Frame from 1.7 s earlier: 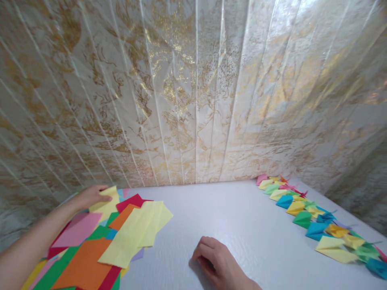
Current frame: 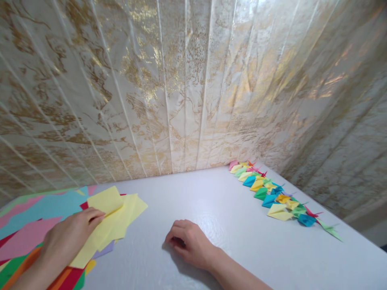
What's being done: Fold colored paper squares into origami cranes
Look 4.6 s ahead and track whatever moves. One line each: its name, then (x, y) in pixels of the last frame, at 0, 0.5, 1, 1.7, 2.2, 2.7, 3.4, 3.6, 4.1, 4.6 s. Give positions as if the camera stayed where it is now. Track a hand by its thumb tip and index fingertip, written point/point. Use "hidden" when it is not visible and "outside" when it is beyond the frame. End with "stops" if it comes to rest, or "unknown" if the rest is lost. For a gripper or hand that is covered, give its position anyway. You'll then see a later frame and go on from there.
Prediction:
right hand: (175, 244)/(166, 248) (175, 245)/(166, 248) (177, 245)/(166, 250) (191, 227)/(196, 235) (189, 221)/(182, 216) (189, 222)/(182, 222) (190, 221)/(182, 222) (190, 222)/(182, 223) (184, 229)/(181, 224) (201, 236)/(181, 224)

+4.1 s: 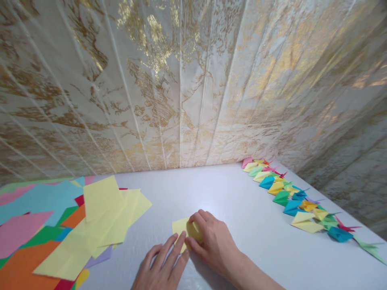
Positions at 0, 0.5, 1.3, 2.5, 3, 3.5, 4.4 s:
small pale yellow origami paper: (187, 233) (187, 231) (188, 224) (183, 239) (183, 235) stops
right hand: (193, 235)/(190, 228) (215, 247)/(191, 230) (205, 245)/(190, 236) (191, 234)/(188, 235) (189, 226)/(185, 231) (189, 225)/(185, 230) (189, 227)/(183, 227)

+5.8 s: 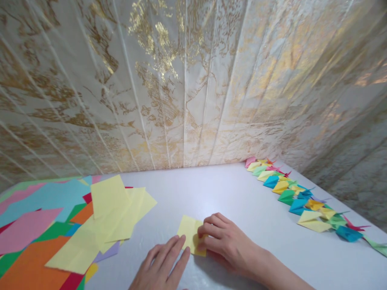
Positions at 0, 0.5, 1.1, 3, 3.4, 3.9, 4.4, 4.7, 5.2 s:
left hand: (187, 278)/(188, 252) (186, 280)/(186, 256) (182, 263)/(192, 250) (185, 238)/(185, 248) (186, 233)/(186, 240) (185, 228)/(186, 237) (184, 227)/(187, 237) (186, 229)/(188, 236) (185, 236)/(187, 236)
right hand: (203, 245)/(198, 249) (196, 238)/(201, 238) (198, 233)/(201, 237) (201, 249)/(197, 249) (200, 249)/(199, 253) (198, 249)/(198, 254) (197, 254)/(196, 252) (196, 256)/(198, 258) (196, 254)/(194, 253)

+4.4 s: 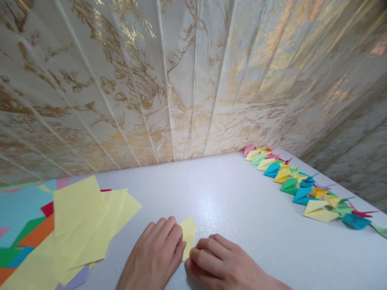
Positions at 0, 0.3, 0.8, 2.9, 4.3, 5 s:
left hand: (175, 236)/(179, 247) (178, 237)/(181, 246) (176, 247)/(179, 247) unknown
right hand: (191, 270)/(191, 267) (191, 273)/(194, 273) (190, 271)/(188, 268) (207, 234)/(186, 218) (193, 246)/(181, 231) (189, 255)/(185, 234)

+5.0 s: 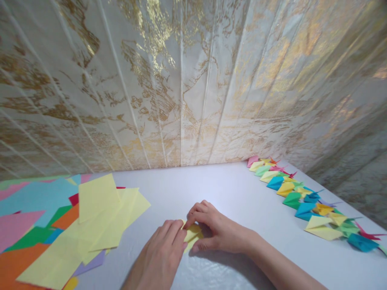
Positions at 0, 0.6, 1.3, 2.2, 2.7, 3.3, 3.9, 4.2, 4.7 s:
small pale yellow origami paper: (192, 235) (183, 238) (183, 236) (185, 238) (180, 241) (183, 228) (183, 221) stops
left hand: (177, 242)/(189, 241) (175, 231)/(174, 235) (174, 230)/(181, 226) (164, 239)/(182, 229) (174, 235)/(180, 235) (169, 245)/(178, 237) (174, 221)/(172, 230) (173, 222)/(173, 228) (174, 223)/(180, 224)
right hand: (191, 253)/(188, 233) (190, 225)/(190, 230) (185, 232)/(185, 222) (199, 224)/(190, 216) (187, 240)/(183, 226) (193, 228)/(192, 233) (191, 217)/(196, 222) (192, 217)/(196, 221) (192, 215)/(195, 218)

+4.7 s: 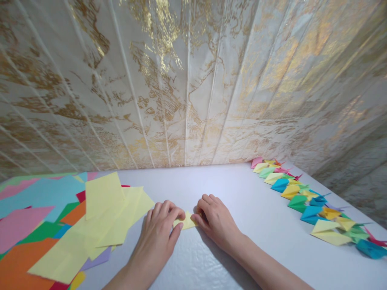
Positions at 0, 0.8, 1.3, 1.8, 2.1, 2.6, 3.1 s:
right hand: (195, 215)/(198, 218) (203, 219)/(197, 213) (192, 228)/(190, 223) (190, 223)/(191, 225) (189, 225)/(193, 227) (190, 224)/(190, 226) (194, 220)/(192, 225)

